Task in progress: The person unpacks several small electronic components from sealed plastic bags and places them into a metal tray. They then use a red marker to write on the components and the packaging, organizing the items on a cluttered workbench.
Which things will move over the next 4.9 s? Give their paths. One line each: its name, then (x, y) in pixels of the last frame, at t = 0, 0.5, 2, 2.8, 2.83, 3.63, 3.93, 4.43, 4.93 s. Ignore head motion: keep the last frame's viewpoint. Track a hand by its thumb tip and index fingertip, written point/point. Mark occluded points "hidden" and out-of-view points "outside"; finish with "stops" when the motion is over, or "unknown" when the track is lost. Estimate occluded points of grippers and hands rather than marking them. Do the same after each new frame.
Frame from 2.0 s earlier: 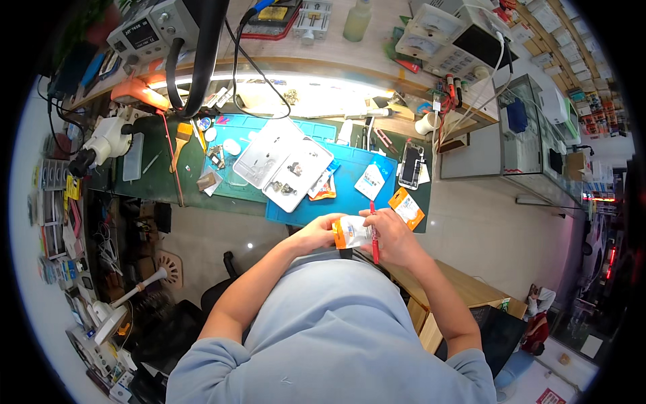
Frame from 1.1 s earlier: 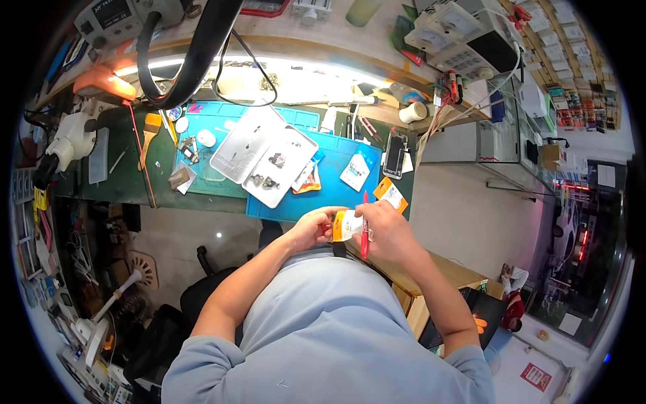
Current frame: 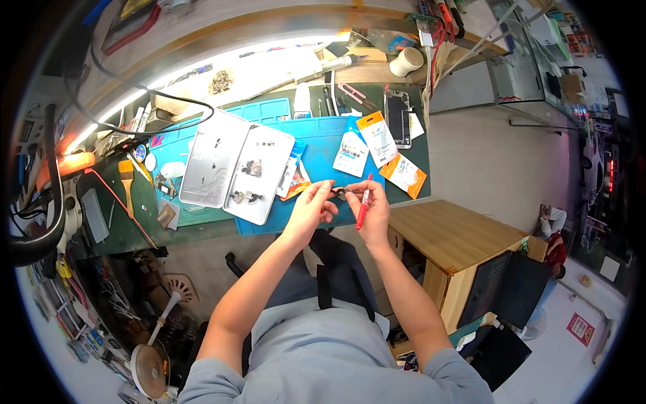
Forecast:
red marker pen: (363, 204) (340, 201) (365, 208) (364, 207) (365, 208) (369, 204) (366, 200) (362, 214) (367, 220)
small electronic component: (339, 192) (329, 191) (329, 190) (328, 190) (329, 190) (329, 190) (328, 192) (244, 197) (254, 201)
left hand: (327, 184)/(333, 183) (307, 171)/(314, 154) (329, 201)/(325, 184) (329, 201)/(325, 185) (329, 200)/(325, 185) (330, 200)/(326, 184) (331, 201)/(325, 185) (250, 203)/(237, 189) (252, 211)/(245, 194)
right hand: (345, 195)/(355, 186) (333, 195)/(337, 185) (338, 194)/(345, 198) (340, 192)/(345, 196) (340, 192)/(345, 196) (345, 193)/(347, 191) (353, 195)/(355, 180) (350, 215)/(348, 202) (360, 215)/(353, 209)

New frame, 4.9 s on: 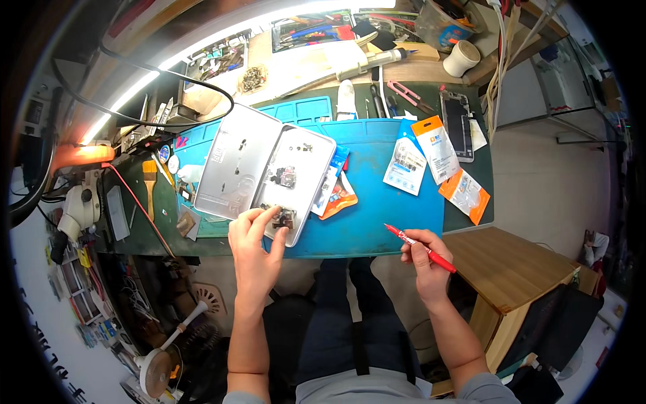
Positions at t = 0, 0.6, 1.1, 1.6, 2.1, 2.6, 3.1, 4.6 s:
red marker pen: (421, 249) (448, 240) (424, 195) (343, 161) (349, 158) (447, 234) (476, 216) (422, 186)
blue-topped plastic bag: (331, 178) (331, 178) (331, 178) (326, 178) (323, 171) (397, 244) (439, 270) (415, 161)
left hand: (281, 230)/(273, 208) (326, 169)/(326, 159) (386, 210)/(388, 192) (323, 238)/(318, 210) (333, 236)/(324, 201) (376, 242)/(380, 221) (405, 250)/(409, 237) (396, 173)/(388, 171)
right hand: (414, 243)/(405, 234) (441, 221)/(431, 211) (410, 192)/(410, 188) (333, 171)/(346, 176) (335, 166)/(344, 176) (424, 230)/(423, 229) (459, 246)/(451, 239) (407, 196)/(422, 168)

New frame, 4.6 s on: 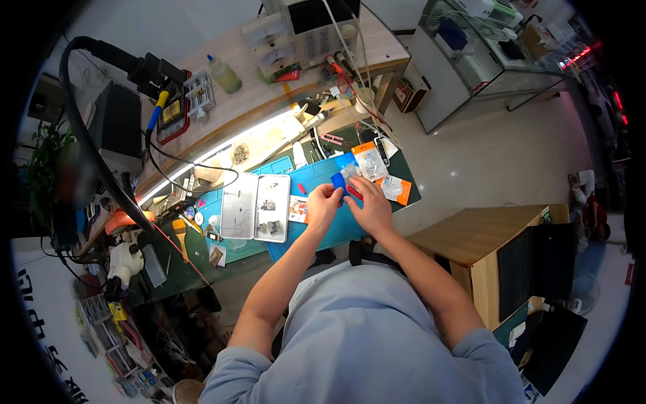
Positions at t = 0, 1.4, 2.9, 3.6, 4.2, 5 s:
red marker pen: (354, 192) (363, 223) (352, 208) (498, 274) (501, 250) (333, 218)
blue-topped plastic bag: (344, 179) (349, 231) (348, 225) (350, 220) (333, 217) (326, 218)
left hand: (340, 189)/(337, 190) (349, 224)/(350, 232) (353, 237)/(348, 209) (360, 229)/(351, 209) (350, 223)/(337, 204) (310, 200)/(316, 204)
right hand: (346, 201)/(351, 181) (355, 229)/(355, 228) (352, 217)/(353, 217) (493, 279)/(504, 273) (497, 255)/(506, 246) (338, 223)/(329, 209)

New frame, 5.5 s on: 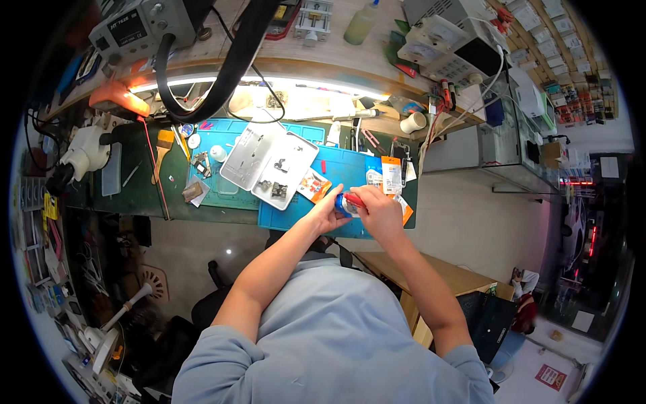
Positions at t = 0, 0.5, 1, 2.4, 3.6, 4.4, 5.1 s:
red marker pen: (355, 201) (401, 190) (380, 198) (388, 225) (378, 216) (375, 216) (372, 214)
blue-topped plastic bag: (346, 204) (373, 195) (377, 172) stops
left hand: (340, 185)/(350, 195) (333, 185)/(343, 193) (334, 201)/(332, 198) (329, 213)/(327, 201) (327, 193)/(331, 186) (337, 200)/(342, 190) (339, 201)/(342, 192)
right hand: (358, 203)/(354, 191) (390, 188)/(390, 183) (372, 198)/(378, 192) (388, 211)/(373, 206) (365, 204)/(369, 198) (358, 197)/(361, 203) (358, 196)/(361, 205)

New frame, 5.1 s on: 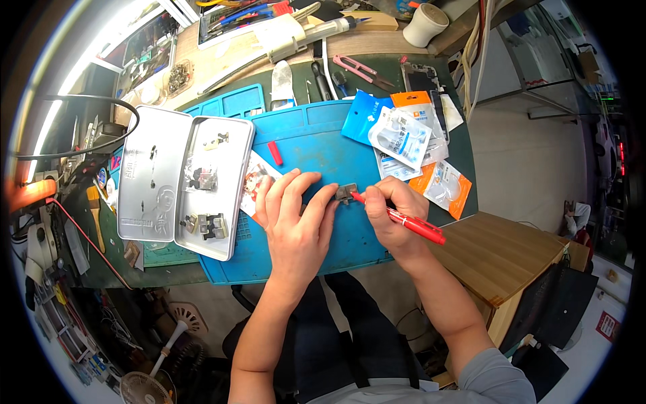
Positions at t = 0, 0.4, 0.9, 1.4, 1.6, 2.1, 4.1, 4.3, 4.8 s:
red marker pen: (400, 218) (400, 220) (400, 220) (398, 221) (399, 221) (406, 220) (375, 239) stops
right hand: (363, 189)/(375, 203) (364, 190)/(376, 204) (364, 191)/(376, 205) (364, 190)/(376, 204) (366, 191)/(376, 204) (366, 197)/(377, 193) (336, 214)/(347, 223) stops

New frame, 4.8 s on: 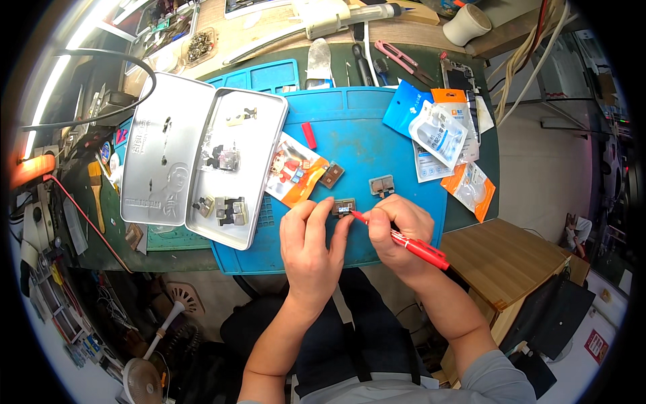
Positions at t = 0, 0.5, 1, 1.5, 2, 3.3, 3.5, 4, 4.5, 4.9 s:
red marker pen: (402, 240) (402, 239) (433, 234) (395, 239) (379, 235) (421, 232) (433, 234) (406, 203) (352, 204) (305, 202)
small electronic component: (382, 185) (382, 185) (382, 185) (382, 185) (382, 185) (382, 185) (382, 185) (394, 186) (325, 185) (257, 185)
small electronic component: (344, 206) (344, 206) (366, 186) (367, 185) (367, 185) (367, 185) (367, 185) (371, 187) (308, 186) (250, 186)
small brown electronic component: (331, 175) (331, 175) (331, 175) (331, 187) (333, 188) (339, 187) (345, 185) hidden hidden hidden
left hand: (344, 220)/(329, 202) (343, 218)/(330, 200) (361, 199)/(346, 180) (324, 204)/(322, 187) (323, 205)/(317, 191) (332, 206)/(321, 188) (339, 204)/(331, 181) (336, 207)/(341, 175) (209, 202)/(208, 165) (218, 221)/(221, 203)
right hand: (368, 209)/(377, 222) (371, 208)/(378, 221) (422, 207)/(409, 210) (362, 219)/(373, 212) (345, 207)/(351, 210) (406, 206)/(397, 204) (416, 208)/(416, 199) (397, 198)/(391, 176) (335, 200)/(319, 173) (294, 196)/(271, 164)

